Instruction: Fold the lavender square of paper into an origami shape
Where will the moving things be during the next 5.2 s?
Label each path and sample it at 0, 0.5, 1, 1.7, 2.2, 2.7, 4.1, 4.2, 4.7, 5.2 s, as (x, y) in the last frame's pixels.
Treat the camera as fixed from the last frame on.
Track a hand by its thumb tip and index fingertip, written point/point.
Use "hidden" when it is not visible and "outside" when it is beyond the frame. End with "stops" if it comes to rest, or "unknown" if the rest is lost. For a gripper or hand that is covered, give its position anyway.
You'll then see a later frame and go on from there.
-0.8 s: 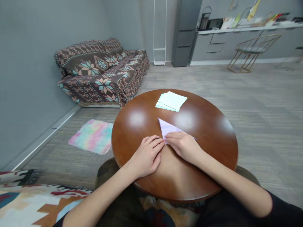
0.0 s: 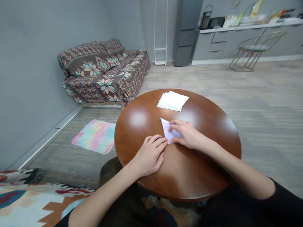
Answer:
lavender origami paper: (172, 132) (172, 131) (173, 130) (174, 134) (175, 133) (176, 133) (180, 142) (181, 142) (182, 142) (174, 147)
left hand: (163, 153)/(171, 144) (163, 154)/(172, 144) (169, 137)/(177, 135) (169, 137)/(175, 129) (173, 136)/(173, 129) (173, 136)/(173, 130) (182, 139)/(186, 130) (182, 139)/(186, 129) (182, 137)/(187, 127) (178, 141)/(176, 127)
right hand: (170, 139)/(170, 133) (172, 139)/(169, 131) (172, 140)/(169, 132) (178, 142)/(173, 128) (180, 144)/(174, 128) (196, 148)/(187, 133) (186, 136)/(182, 123) (186, 135)/(183, 121) (186, 135)/(186, 119) (190, 121)/(187, 119)

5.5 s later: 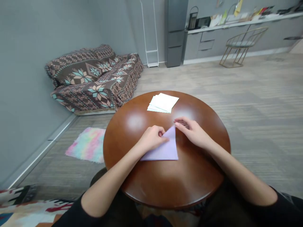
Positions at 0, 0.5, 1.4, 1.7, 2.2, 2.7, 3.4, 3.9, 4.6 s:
lavender origami paper: (165, 149) (166, 133) (169, 137) (170, 138) (170, 138) (170, 138) (170, 139) (169, 150) (168, 175)
left hand: (169, 140)/(165, 138) (161, 123)/(162, 122) (155, 118)/(158, 119) (155, 119)/(157, 119) (155, 120)/(157, 120) (152, 118)/(155, 118) (143, 115)/(148, 117) (160, 124)/(159, 127) (174, 141)/(170, 144)
right hand: (176, 124)/(174, 122) (173, 128)/(176, 130) (172, 133)/(177, 137) (173, 133)/(177, 138) (173, 132)/(178, 137) (173, 133)/(178, 138) (173, 133)/(179, 138) (176, 130)/(176, 141) (173, 139)/(174, 142)

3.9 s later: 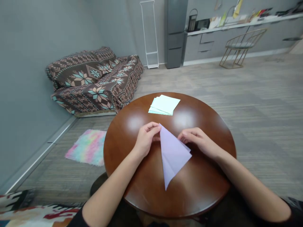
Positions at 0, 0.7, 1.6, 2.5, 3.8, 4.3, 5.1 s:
lavender origami paper: (173, 155) (173, 182) (182, 173) (176, 159) (173, 147) (174, 143) (175, 146)
left hand: (163, 127)/(162, 130) (178, 145)/(174, 148) (176, 137)/(172, 140) (165, 128)/(162, 132) (154, 153)/(153, 155) (153, 147)/(152, 146) (150, 146)/(150, 145)
right hand: (180, 134)/(180, 145) (177, 143)/(178, 146) (176, 147)/(180, 150) (177, 150)/(181, 151) (170, 139)/(178, 136) (174, 136)/(179, 133) (172, 138)/(178, 136)

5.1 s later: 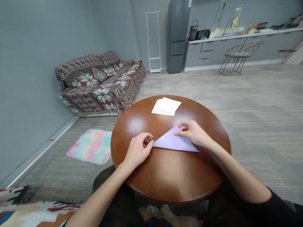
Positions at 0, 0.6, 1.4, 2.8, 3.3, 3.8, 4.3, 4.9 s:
lavender origami paper: (176, 141) (176, 146) (171, 140) (178, 147) (176, 152) (175, 155) (177, 157) (178, 162)
left hand: (154, 141)/(154, 140) (166, 150)/(172, 145) (171, 146)/(172, 133) (169, 158)/(172, 151) (170, 134)/(168, 130) (177, 129)/(175, 132) (176, 129)/(175, 132) (168, 123)/(169, 127)
right hand: (174, 134)/(179, 133) (175, 137)/(173, 131) (176, 136)/(168, 132) (183, 127)/(184, 126) (173, 135)/(175, 138) (176, 133)/(178, 140) (175, 134)/(176, 141) (173, 140)/(175, 146)

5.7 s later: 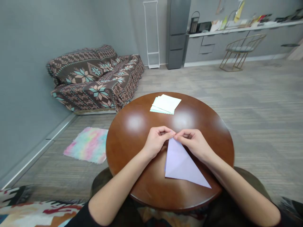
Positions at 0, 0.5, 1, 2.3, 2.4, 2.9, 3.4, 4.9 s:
lavender origami paper: (182, 166) (182, 167) (185, 166) (179, 159) (178, 159) (179, 158) (179, 159) (184, 161)
left hand: (177, 134)/(175, 135) (166, 125)/(165, 128) (177, 135)/(173, 136) (163, 125)/(158, 127) (161, 124)/(158, 126) (172, 131)/(165, 133) (162, 128)/(159, 127) (176, 133)/(172, 135)

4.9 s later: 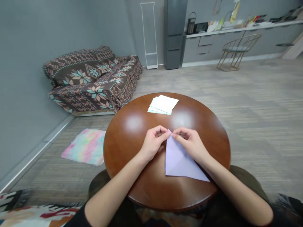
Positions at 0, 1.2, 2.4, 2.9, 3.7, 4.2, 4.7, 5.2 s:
lavender origami paper: (181, 161) (183, 164) (161, 139) (153, 130) (169, 127) (171, 126) (165, 126) (164, 123)
left hand: (172, 133)/(169, 136) (172, 135)/(168, 136) (146, 118)/(142, 122) (138, 116)/(136, 118) (146, 121)/(144, 123) (170, 141)/(167, 118) (166, 131)/(169, 119) (156, 123)/(157, 124)
right hand: (173, 136)/(173, 138) (173, 140)/(173, 141) (178, 140)/(179, 142) (183, 134)/(185, 135) (177, 129)/(173, 127) (176, 124)/(181, 128) (170, 120)/(170, 124) (177, 124)/(175, 124)

